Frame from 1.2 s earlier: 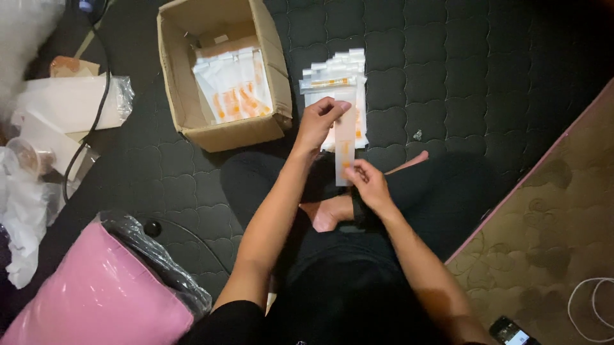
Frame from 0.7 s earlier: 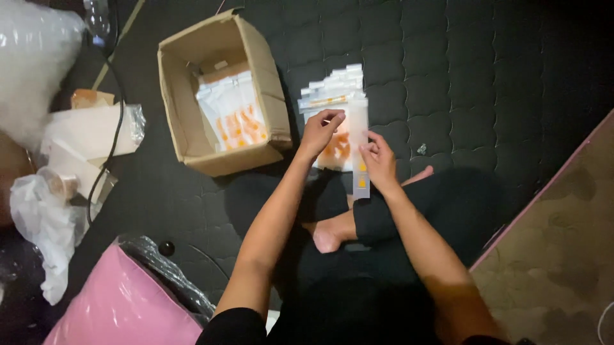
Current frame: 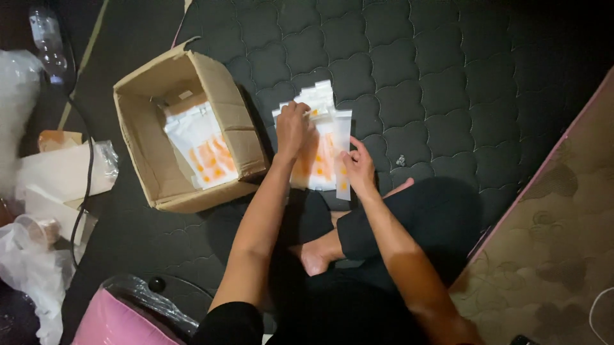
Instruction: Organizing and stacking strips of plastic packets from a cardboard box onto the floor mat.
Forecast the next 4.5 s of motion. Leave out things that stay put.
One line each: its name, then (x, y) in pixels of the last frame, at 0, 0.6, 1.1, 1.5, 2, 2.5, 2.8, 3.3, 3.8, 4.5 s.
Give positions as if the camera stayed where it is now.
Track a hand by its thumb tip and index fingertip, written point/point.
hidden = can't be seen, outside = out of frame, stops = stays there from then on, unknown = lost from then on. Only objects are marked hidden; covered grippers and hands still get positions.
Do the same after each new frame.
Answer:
translucent packet strip with orange print: (342, 155) (338, 138) (341, 145) (338, 144) hidden hidden hidden hidden hidden hidden
silvery packet strip with orange print: (309, 113) (296, 113) (307, 119) (300, 129) (298, 119) stops
translucent packet strip with orange print: hidden hidden hidden hidden hidden hidden hidden (212, 115) (215, 190) (298, 206)
left hand: (309, 122)/(308, 111) (306, 120)/(295, 107) (311, 124)/(308, 116) (308, 128)/(307, 122) (254, 142)/(249, 132) (169, 130)/(170, 119) (180, 125)/(172, 113) (165, 124)/(152, 111) (211, 184)/(209, 174) (287, 204)/(287, 202)
right hand: (344, 154)/(349, 137) (316, 144)/(319, 123) (338, 144)/(351, 134) (345, 147)/(359, 140) (339, 142)/(346, 134) (200, 134)/(197, 127) (201, 126)/(218, 112) (205, 106)/(208, 105) (223, 188)/(226, 185) (311, 208)/(310, 202)

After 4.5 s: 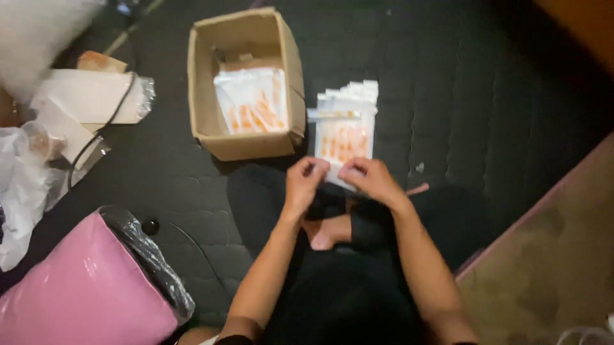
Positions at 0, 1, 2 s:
translucent packet strip with orange print: (335, 173) (351, 162) (362, 166)
left hand: (327, 167)/(326, 167) (308, 153)/(307, 148) (318, 182)/(319, 177)
right hand: (345, 178)/(345, 174) (389, 165)/(391, 160) (395, 152)/(396, 148)

